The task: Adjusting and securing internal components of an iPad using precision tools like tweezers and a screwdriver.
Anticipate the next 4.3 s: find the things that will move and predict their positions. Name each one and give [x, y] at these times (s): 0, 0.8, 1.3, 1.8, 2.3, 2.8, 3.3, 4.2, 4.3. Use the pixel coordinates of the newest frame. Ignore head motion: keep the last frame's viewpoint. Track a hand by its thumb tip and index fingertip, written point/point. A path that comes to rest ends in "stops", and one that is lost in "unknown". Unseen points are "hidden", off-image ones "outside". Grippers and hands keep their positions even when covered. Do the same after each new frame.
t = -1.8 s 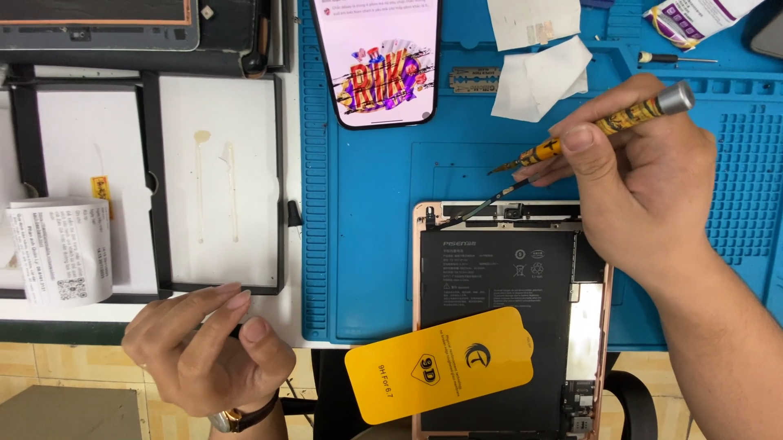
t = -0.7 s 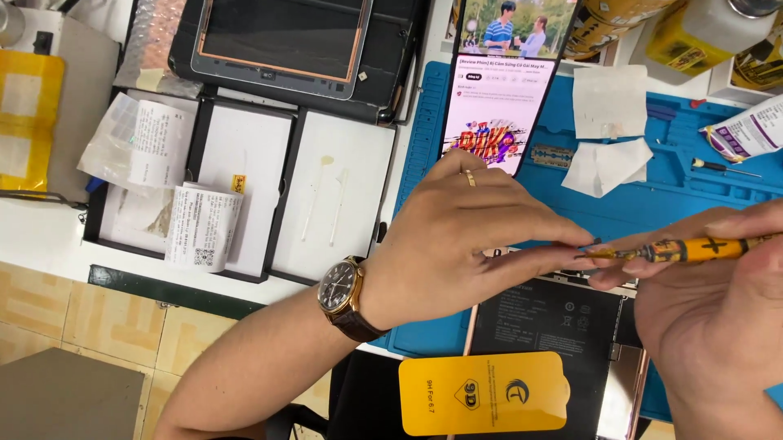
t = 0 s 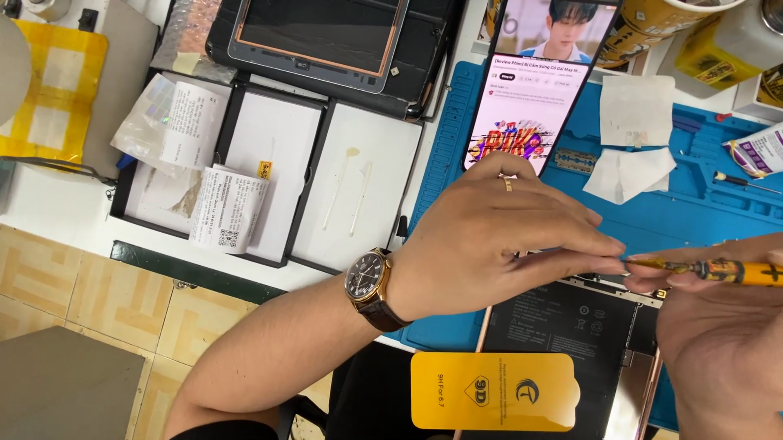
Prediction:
yellow precision screwdriver: [740, 273] [727, 308] [723, 302] [721, 300] [724, 297] outside [774, 379] [742, 363] [741, 362]
left hand: [600, 275]/[614, 251] [601, 273]/[613, 256] [600, 269]/[618, 253] [599, 271]/[619, 254] [602, 274]/[623, 250] [622, 332]/[648, 216] [605, 387]/[620, 325] [602, 392]/[645, 298] [599, 392]/[646, 299]
right hand: [753, 285]/[663, 275] [769, 315]/[671, 264] outside/[749, 287] outside/[760, 288] outside/[752, 280] [734, 371]/[714, 311] outside/[780, 374] [750, 378]/[747, 354] [743, 375]/[743, 353]

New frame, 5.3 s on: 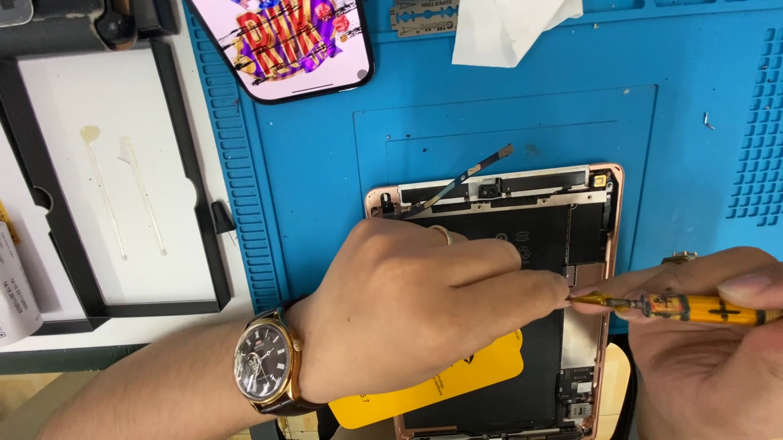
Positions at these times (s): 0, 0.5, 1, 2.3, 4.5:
yellow precision screwdriver: [697, 308] [697, 320] [745, 267] [700, 226] [612, 91]
left hand: [543, 283]/[537, 293] [538, 276]/[531, 295] [545, 299]/[535, 237] [523, 279]/[531, 208] [503, 309]/[471, 227]
right hand: [766, 307]/[721, 279] [759, 311]/[714, 298] [740, 268]/[681, 258] [694, 246]/[693, 197] [652, 95]/[612, 82]

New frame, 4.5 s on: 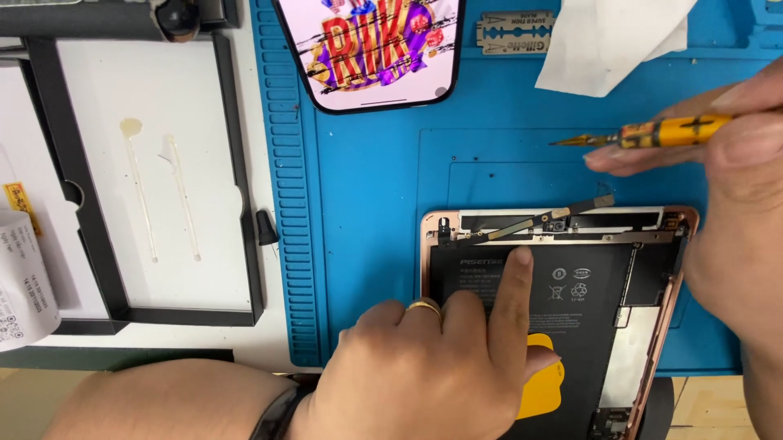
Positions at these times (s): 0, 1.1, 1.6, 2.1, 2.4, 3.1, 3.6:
yellow precision screwdriver: [679, 131] [713, 161] outside outside outside [696, 429] outside
left hand: [556, 352]/[525, 262] [557, 349]/[522, 272] outside outside outside outside [219, 413]/[197, 361]
right hand: [732, 145]/[674, 119] [692, 205]/[665, 202] outside outside outside [700, 410]/[594, 390] outside/[753, 289]

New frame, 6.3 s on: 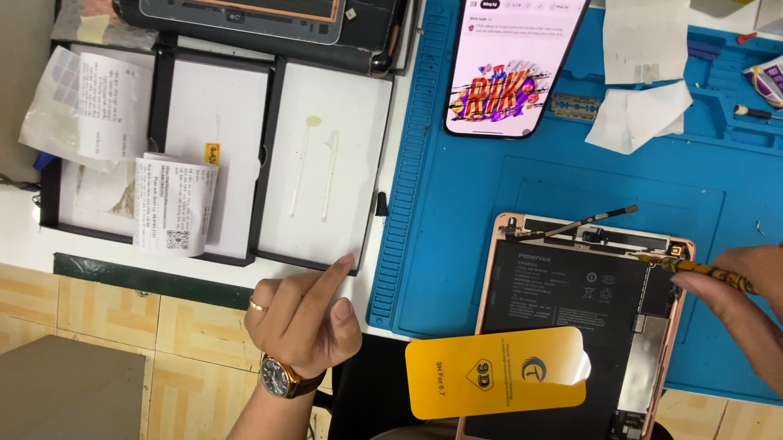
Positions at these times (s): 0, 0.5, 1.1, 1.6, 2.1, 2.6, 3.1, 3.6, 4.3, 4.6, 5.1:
yellow precision screwdriver: [697, 270] [714, 298] [674, 184] [640, 182] [664, 302] outside outside outside [755, 375] [679, 304] [663, 297]
left hand: [341, 304]/[344, 260] [468, 346]/[436, 270] [535, 349]/[524, 248] [535, 346]/[523, 256] [541, 426]/[533, 382] outside/[571, 426] [552, 434]/[579, 416] [552, 438]/[573, 413] [538, 413]/[507, 298] [464, 324]/[426, 233] [444, 315]/[406, 241]
right hand: [706, 287]/[687, 265] outside/[714, 297] [707, 207]/[651, 196] [628, 186]/[628, 162] outside outside outside/[705, 416] outside/[681, 439] outside/[720, 401] [663, 310]/[689, 296] [662, 308]/[684, 296]

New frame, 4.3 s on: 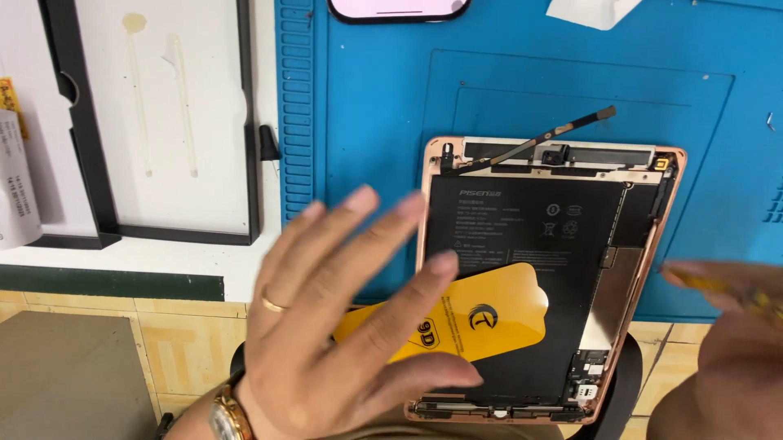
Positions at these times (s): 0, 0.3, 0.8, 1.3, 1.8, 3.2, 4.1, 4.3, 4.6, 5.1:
yellow precision screwdriver: [749, 299] [671, 231] [652, 223] [648, 208] [654, 210] [609, 194] [636, 172] [641, 171] [634, 179] [654, 181]
left hand: [488, 391]/[443, 256] [396, 290]/[331, 175] [371, 280]/[306, 188] [459, 332]/[430, 195] [498, 317]/[463, 167] [510, 302]/[473, 182] [497, 288]/[462, 178] stops
right hand: [695, 391]/[704, 331] [651, 241]/[684, 218] [650, 238]/[678, 220] [670, 235]/[660, 189] [663, 255]/[667, 201] [615, 255]/[629, 170] [633, 226]/[621, 169] [639, 233]/[613, 175] [639, 224]/[628, 177] [629, 207]/[627, 160]

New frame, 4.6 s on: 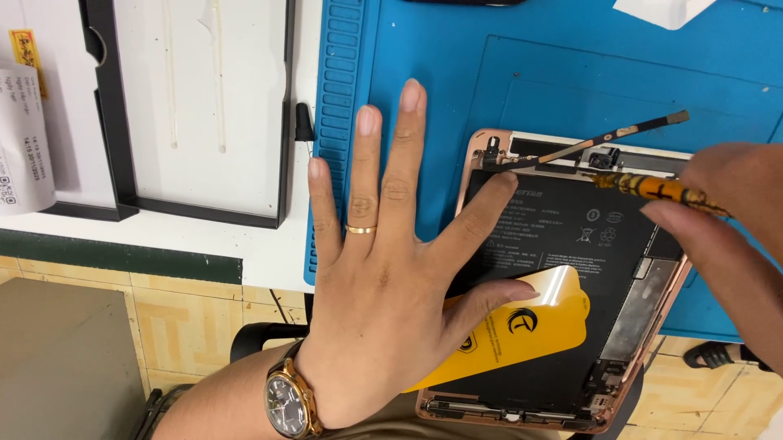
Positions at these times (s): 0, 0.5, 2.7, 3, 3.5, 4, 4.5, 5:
yellow precision screwdriver: [663, 189] [689, 192] hidden [741, 117] [730, 132] [734, 127] [773, 185] outside
left hand: [543, 289]/[513, 175] [542, 291]/[513, 174] [557, 309]/[533, 169] [455, 303]/[446, 185] [365, 269]/[331, 198] [365, 260]/[337, 199] [383, 263]/[367, 224] [432, 372]/[452, 339]
right hand: [665, 236]/[656, 186] [660, 218]/[661, 169] unknown

